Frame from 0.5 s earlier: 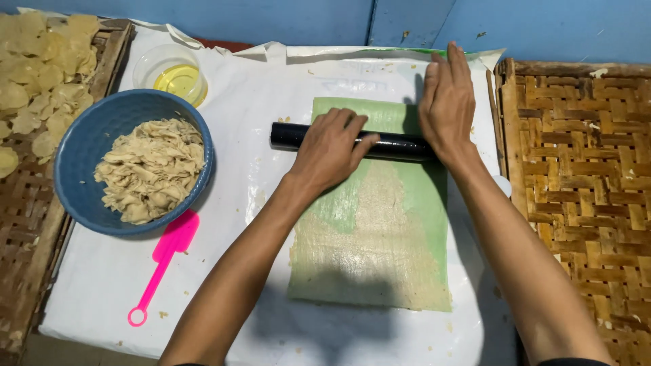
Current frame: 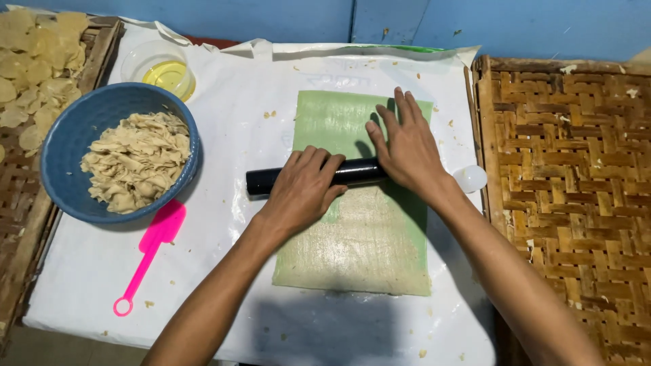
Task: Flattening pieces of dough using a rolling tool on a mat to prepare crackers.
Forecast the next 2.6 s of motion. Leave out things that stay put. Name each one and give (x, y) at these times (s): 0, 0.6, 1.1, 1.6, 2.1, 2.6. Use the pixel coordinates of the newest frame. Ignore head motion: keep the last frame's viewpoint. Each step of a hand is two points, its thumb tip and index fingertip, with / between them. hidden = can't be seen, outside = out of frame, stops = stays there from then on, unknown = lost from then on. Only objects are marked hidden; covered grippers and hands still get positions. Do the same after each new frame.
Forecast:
black rolling pin: (338, 174) (349, 214) (355, 254) (339, 207) (218, 250) (202, 252)
left hand: (346, 188)/(339, 157) (358, 243)/(336, 197) (342, 283)/(341, 248) (307, 242)/(297, 207) (235, 289)/(225, 267) (223, 295)/(214, 278)
right hand: (370, 122)/(381, 106) (384, 223)/(397, 182) (451, 299)/(452, 277) (449, 296)/(455, 276) (452, 251)/(452, 240) (364, 224)/(369, 202)

